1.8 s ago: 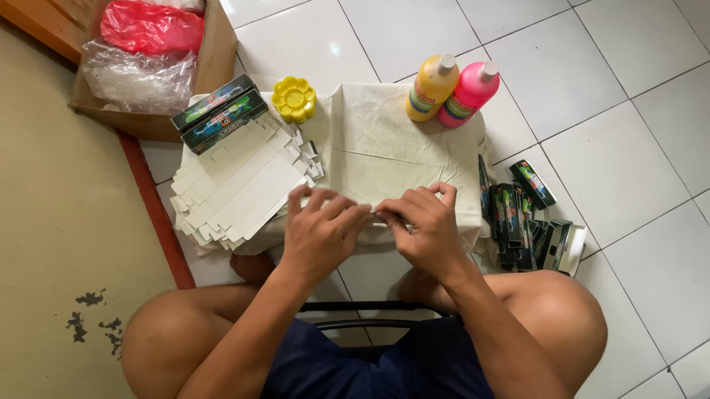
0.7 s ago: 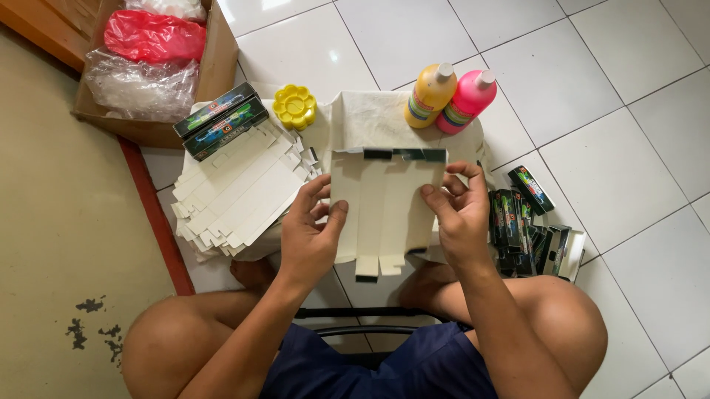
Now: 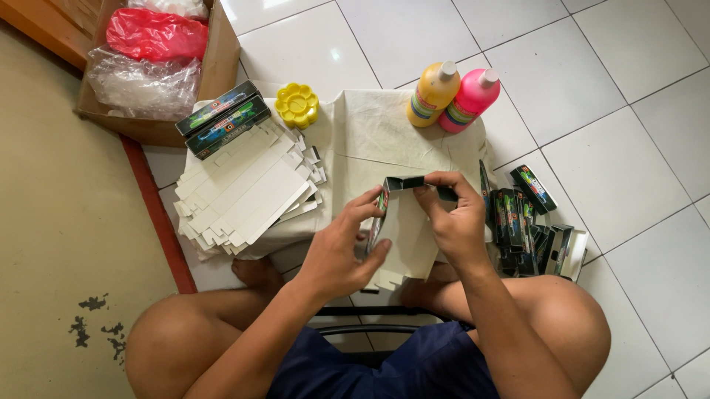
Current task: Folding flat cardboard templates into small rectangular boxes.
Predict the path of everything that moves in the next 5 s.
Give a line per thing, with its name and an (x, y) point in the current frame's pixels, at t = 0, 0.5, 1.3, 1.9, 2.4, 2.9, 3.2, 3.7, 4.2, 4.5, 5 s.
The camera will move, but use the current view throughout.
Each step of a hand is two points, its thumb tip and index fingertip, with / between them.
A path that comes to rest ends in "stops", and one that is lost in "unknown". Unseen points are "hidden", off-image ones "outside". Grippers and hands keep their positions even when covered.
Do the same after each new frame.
black printed cardboard box template: (404, 231) (389, 247) (373, 245) (379, 240) (382, 235) (387, 235) (390, 246) (376, 258) (386, 260) (377, 261) (371, 277)
left hand: (387, 244)/(380, 216) (383, 233)/(374, 184) (352, 206)/(367, 177) (373, 225)/(383, 191) (379, 228)/(375, 190) (379, 230)/(366, 199) (376, 228)/(368, 213) (373, 218)/(364, 207) (377, 239)/(379, 195) (370, 229)/(384, 200) (368, 227)/(378, 209)
right hand: (413, 186)/(422, 180) (392, 201)/(395, 196) (391, 230)/(391, 234) (386, 232)/(398, 231) (385, 219)/(390, 214) (395, 218)/(385, 209) (398, 209)/(408, 208) (385, 212)/(382, 200) (397, 201)/(395, 196) (395, 208)/(394, 218) (390, 224)/(393, 238)

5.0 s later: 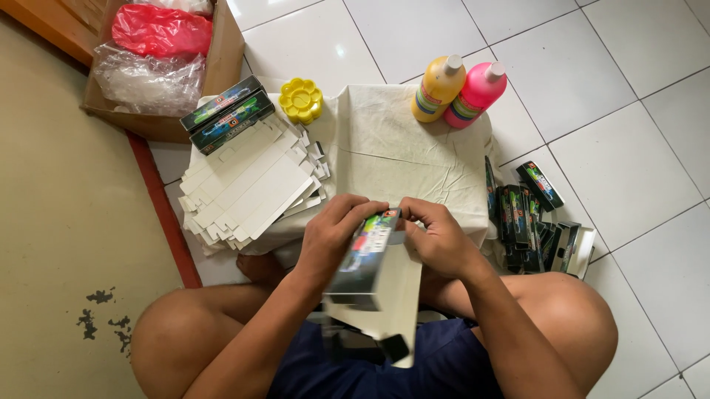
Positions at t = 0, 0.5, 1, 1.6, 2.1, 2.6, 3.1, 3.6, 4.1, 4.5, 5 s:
black printed cardboard box template: (375, 272) (371, 272) (353, 273) (368, 222) (393, 231) (400, 227) (393, 230) (403, 240) stops
left hand: (372, 222)/(382, 204) (380, 232)/(385, 214) (386, 244)/(387, 204) (362, 222)/(349, 171) (379, 227)/(388, 194) (385, 238)/(387, 198) (386, 237)/(389, 195) (392, 238)/(385, 201) (385, 231)/(375, 205) (386, 225)/(388, 198) (385, 226)/(377, 198)
right hand: (394, 219)/(397, 233) (405, 216)/(411, 238) (395, 221)/(410, 235) (418, 209)/(422, 226) (423, 207)/(434, 168) (424, 207)/(422, 201) (414, 222)/(413, 214) (410, 219)/(392, 204) (409, 212)/(419, 176) (407, 203)/(404, 185) (405, 205)/(406, 194)

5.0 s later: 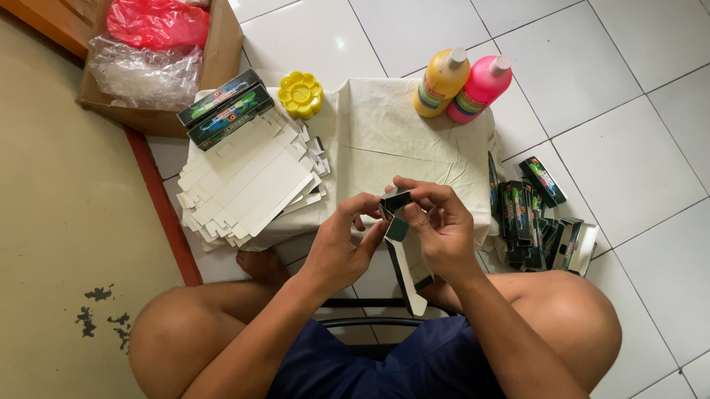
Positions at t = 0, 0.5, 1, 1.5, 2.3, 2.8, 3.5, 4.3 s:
black printed cardboard box template: (405, 244) (406, 244) (402, 244) (402, 244) (382, 236) (374, 255) (386, 270) (369, 179)
left hand: (387, 225)/(379, 197) (388, 226)/(386, 210) (383, 222)/(382, 205) (382, 216)/(389, 194) (369, 211)/(386, 186) (388, 240)/(384, 198) (385, 230)/(397, 216) (346, 199)/(300, 159)
right hand: (407, 205)/(409, 193) (412, 206)/(415, 203) (413, 210)/(400, 200) (403, 207)/(402, 204) (413, 203)/(419, 204) (397, 213)/(392, 223) (408, 225)/(410, 247) (435, 182)/(439, 171)

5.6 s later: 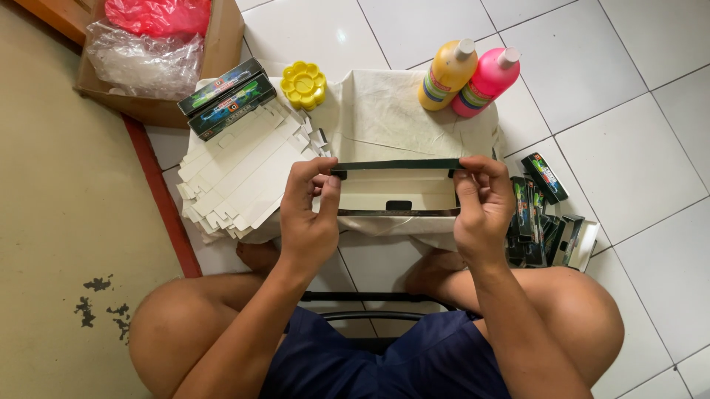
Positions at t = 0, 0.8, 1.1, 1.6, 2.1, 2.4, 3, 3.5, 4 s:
black printed cardboard box template: (395, 188) (398, 188) (400, 186) (400, 187) (398, 188) (395, 188) (383, 187) (384, 189) (372, 196)
left hand: (331, 178)/(334, 164) (341, 179)/(343, 165) (344, 180)/(346, 163) (363, 193)/(349, 166) (355, 188)/(362, 178) (371, 197)/(367, 183) (357, 185)/(355, 175) (372, 197)/(369, 180) (372, 204)/(397, 190)
right hand: (465, 168)/(467, 161) (455, 175)/(480, 161) (460, 173)/(472, 160) (458, 174)/(468, 159) (444, 178)/(449, 171) (444, 184)/(446, 183) (418, 198)/(420, 178) (425, 196)/(416, 183) (406, 201)/(399, 187)

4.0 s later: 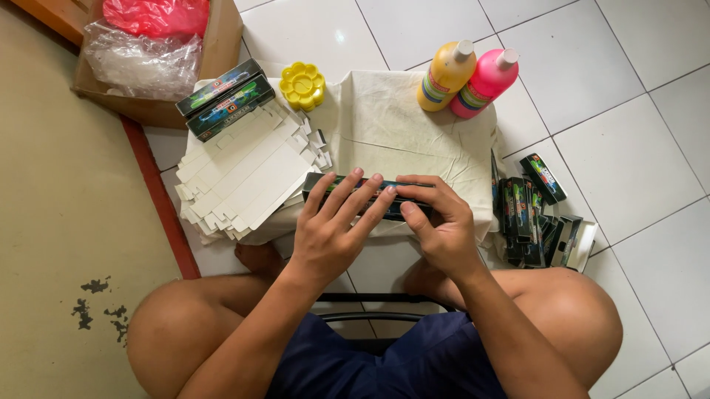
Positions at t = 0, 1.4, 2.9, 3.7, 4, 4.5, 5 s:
black printed cardboard box template: (372, 197) (392, 181) hidden hidden hidden hidden hidden
black printed cardboard box template: (264, 180) (264, 180) (264, 180) (263, 170) (275, 150) (383, 156) (404, 148)
left hand: (372, 205)/(397, 192) (359, 193)/(356, 162) (419, 255)/(414, 232) (374, 236)/(363, 231) (402, 241)/(390, 215) (347, 108)/(316, 55) (364, 88)/(325, 61)
right hand: (406, 203)/(399, 188) (439, 178)/(445, 161) (354, 145)/(348, 125) (300, 156)/(309, 149) (318, 137)/(322, 124) (426, 91)/(432, 79) (423, 124)/(441, 100)

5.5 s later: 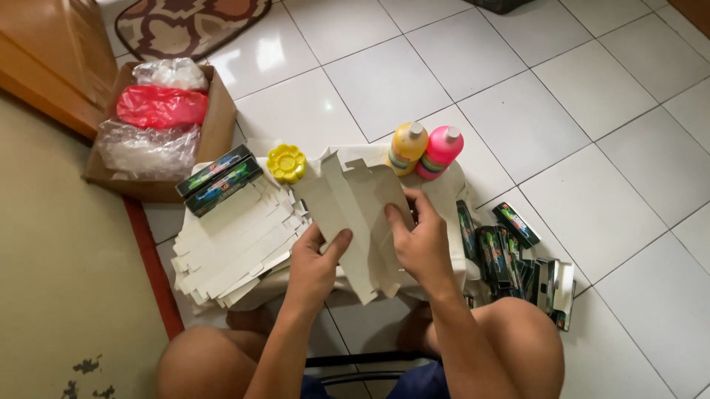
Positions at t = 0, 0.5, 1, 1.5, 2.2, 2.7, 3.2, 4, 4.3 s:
black printed cardboard box template: (355, 222) (365, 226) (351, 235) (355, 241) (358, 247) (355, 236) (353, 240) (381, 239) (386, 263)
left hand: (351, 230)/(347, 218) (361, 242)/(354, 221) (347, 248)/(348, 233) (357, 254)/(324, 213) (341, 246)/(350, 250) (334, 249)/(338, 237) (341, 253)/(340, 238) (358, 252)/(359, 230) (359, 254)/(358, 243)
right hand: (390, 205)/(393, 197) (381, 231)/(393, 202) (368, 238)/(375, 213) (374, 243)/(387, 214) (385, 248)/(402, 219) outside (444, 267)/(456, 236) (410, 259)/(415, 251) (413, 260)/(417, 246)

